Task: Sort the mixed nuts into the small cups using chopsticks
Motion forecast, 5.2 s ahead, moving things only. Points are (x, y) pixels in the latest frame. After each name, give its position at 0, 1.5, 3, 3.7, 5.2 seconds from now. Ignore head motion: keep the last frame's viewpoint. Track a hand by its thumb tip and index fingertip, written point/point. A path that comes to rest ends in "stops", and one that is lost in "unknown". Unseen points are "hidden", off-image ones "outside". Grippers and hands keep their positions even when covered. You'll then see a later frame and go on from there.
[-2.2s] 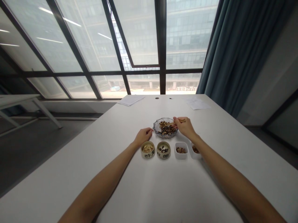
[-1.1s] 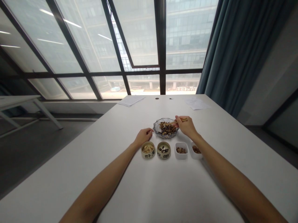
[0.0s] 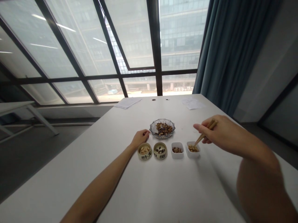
pair of wooden chopsticks: (205, 133) (172, 123) (176, 130) (177, 133) (176, 120)
right hand: (192, 127)/(203, 139) (169, 117)/(170, 124) (169, 121)/(173, 132) (173, 133)/(173, 135) (173, 114)/(173, 119)

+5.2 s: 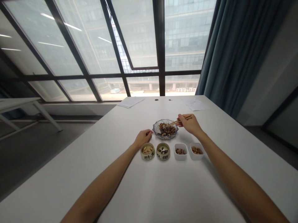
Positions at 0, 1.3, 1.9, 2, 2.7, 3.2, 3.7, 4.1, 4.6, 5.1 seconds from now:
pair of wooden chopsticks: (180, 121) (185, 116) (206, 124) (205, 125) (201, 125) (198, 112) (180, 121) (178, 123) (179, 123) (197, 121)
small brown nut: hidden (167, 121) (181, 137) (182, 139) hidden hidden hidden hidden hidden hidden
right hand: (177, 115)/(177, 120) (182, 107)/(183, 114) (197, 114)/(200, 123) (195, 116)/(198, 124) (193, 116)/(196, 123) (195, 101)/(194, 110) (177, 116)/(178, 123) (176, 119)/(177, 126) (176, 118)/(178, 125) (189, 112)/(192, 120)

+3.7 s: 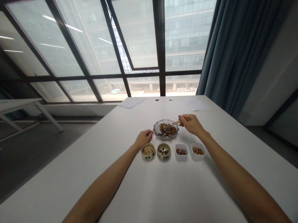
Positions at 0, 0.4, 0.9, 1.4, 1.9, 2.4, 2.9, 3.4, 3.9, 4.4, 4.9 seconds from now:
pair of wooden chopsticks: (181, 121) (178, 123) (179, 123) (197, 121) (197, 131) (200, 118) (198, 133) (194, 118) (190, 112) (180, 121) (177, 124)
small brown nut: hidden hidden hidden (177, 132) (181, 149) hidden hidden hidden hidden hidden hidden
left hand: (152, 133)/(154, 134) (152, 133)/(154, 134) (152, 133)/(154, 134) (152, 133)/(154, 134) (149, 131)/(151, 134) (150, 123)/(151, 123) (177, 172)/(180, 173) (193, 204)/(204, 199) (192, 199)/(201, 194) (196, 207)/(204, 193) (196, 206)/(204, 193)
right hand: (178, 116)/(179, 123) (176, 119)/(177, 126) (177, 118)/(179, 125) (190, 112)/(193, 120) (188, 126)/(193, 131) (194, 107)/(194, 115) (196, 127)/(192, 135) (192, 109)/(190, 117) (187, 102)/(188, 111) (176, 114)/(177, 122) (174, 118)/(176, 125)

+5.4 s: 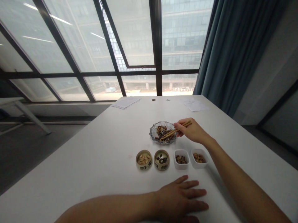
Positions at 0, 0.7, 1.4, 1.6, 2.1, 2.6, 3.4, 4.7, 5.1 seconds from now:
pair of wooden chopsticks: (176, 130) (175, 132) (175, 131) (173, 133) (175, 131) (169, 149) (182, 129) (172, 134) (189, 123)
right hand: (173, 124)/(175, 131) (171, 124)/(174, 134) (171, 126)/(172, 134) (169, 128)/(171, 136) (171, 125)/(174, 135) (160, 144)/(166, 160) (178, 121)/(178, 129) (167, 130)/(172, 138) (186, 113)/(185, 122)

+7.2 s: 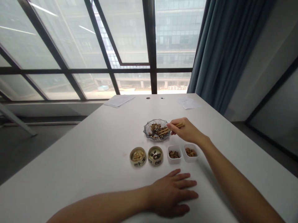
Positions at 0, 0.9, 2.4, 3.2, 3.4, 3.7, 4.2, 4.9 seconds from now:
pair of wooden chopsticks: (171, 129) (167, 133) (207, 139) (172, 128) (169, 130) (166, 132) stops
right hand: (167, 124)/(171, 133) (161, 133)/(166, 138) (196, 138)/(202, 148) (167, 126)/(168, 131) (164, 131)/(164, 134) (162, 132)/(163, 136) (163, 129)/(167, 136) (163, 128)/(170, 136)

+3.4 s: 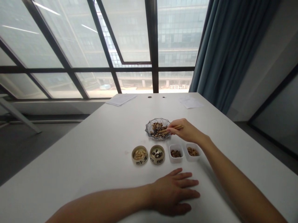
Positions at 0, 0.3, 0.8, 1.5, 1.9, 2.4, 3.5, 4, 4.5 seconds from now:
pair of wooden chopsticks: (171, 129) (168, 131) (168, 131) (169, 131) (194, 126) (200, 136) (171, 126) (177, 121) (206, 121)
small brown nut: hidden hidden hidden hidden hidden hidden hidden (160, 126) (173, 134)
right hand: (166, 130)/(167, 133) (164, 131)/(165, 135) (165, 128)/(169, 135) (165, 127)/(172, 135) (188, 119)/(190, 132) (190, 132)/(195, 142) (170, 119)/(171, 127) (175, 112)/(174, 121) (200, 106)/(199, 118)

